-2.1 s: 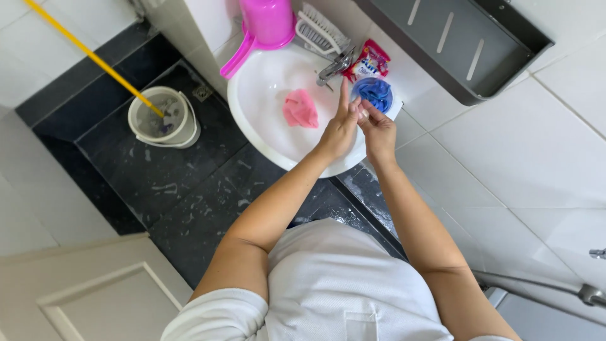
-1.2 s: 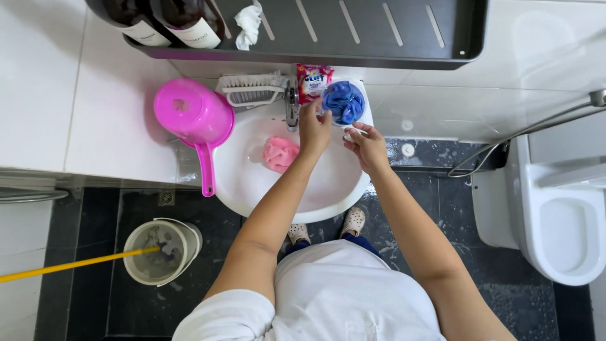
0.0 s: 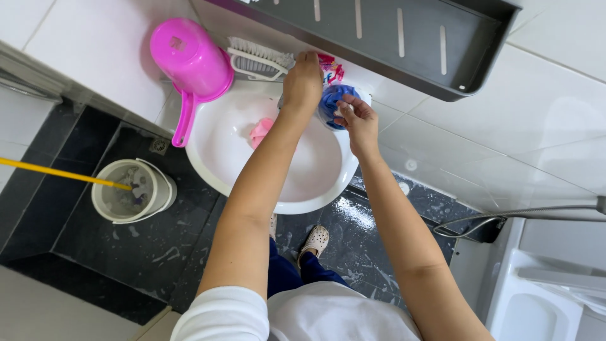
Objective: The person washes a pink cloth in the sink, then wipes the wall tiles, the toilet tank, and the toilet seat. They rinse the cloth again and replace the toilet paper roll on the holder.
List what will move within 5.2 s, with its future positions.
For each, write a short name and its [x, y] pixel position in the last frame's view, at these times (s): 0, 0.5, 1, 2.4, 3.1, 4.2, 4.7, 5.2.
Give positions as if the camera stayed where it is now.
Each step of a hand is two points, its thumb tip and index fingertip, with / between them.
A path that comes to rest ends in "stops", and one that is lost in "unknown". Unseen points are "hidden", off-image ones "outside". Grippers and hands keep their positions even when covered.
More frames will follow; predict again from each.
red Surf detergent sachet: [327, 70] [289, 141] hidden [271, 156] stops
torn red Surf sachet with white lining: hidden [319, 88] [319, 88] [320, 107] [291, 187] [283, 184] [292, 172] [312, 150]
left hand: [317, 67]/[314, 62] [277, 129]/[276, 129] [285, 152]/[283, 151] [312, 99]/[312, 100] [282, 188]/[285, 182] [269, 182]/[269, 179] [270, 171]/[273, 166] [289, 151]/[292, 150]
right hand: [344, 104]/[343, 98] [305, 151]/[305, 149] [319, 138]/[321, 133] [333, 125]/[335, 116] [294, 186]/[299, 191] [287, 201]/[280, 185] [272, 199]/[296, 181] [317, 179]/[320, 172]

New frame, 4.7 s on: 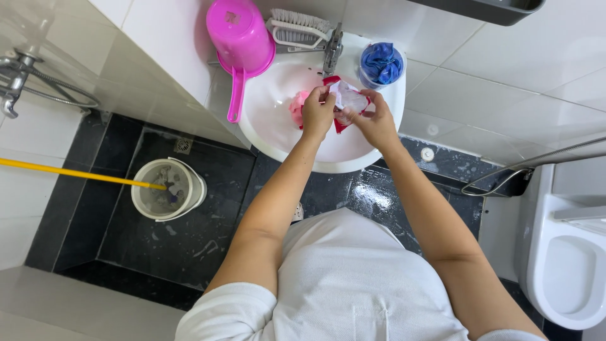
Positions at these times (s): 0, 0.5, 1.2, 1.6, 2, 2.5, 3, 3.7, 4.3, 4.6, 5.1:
red Surf detergent sachet: [305, 117] [305, 117] [305, 117] [305, 117] [305, 117] [305, 117] [305, 117] [300, 124] [334, 75] [342, 29] outside
torn red Surf sachet with white lining: [347, 100] [362, 74] outside [341, 10] stops
left hand: [334, 93]/[334, 90] [350, 69]/[351, 69] [355, 9]/outside [344, 18]/[351, 15] [342, 51]/[351, 51] [332, 96]/[346, 101] [316, 108]/[324, 117] [288, 122]/[278, 107] [329, 77]/[325, 73] [342, 44]/[335, 31] [342, 41]/[341, 19]
right hand: [346, 111]/[364, 91] [382, 88]/[384, 80] outside outside [364, 48]/[367, 51] [345, 112]/[341, 111] [319, 125]/[321, 115] [304, 121]/[309, 113] [341, 61]/[342, 57] [353, 15]/[352, 15] [369, 20]/[366, 12]

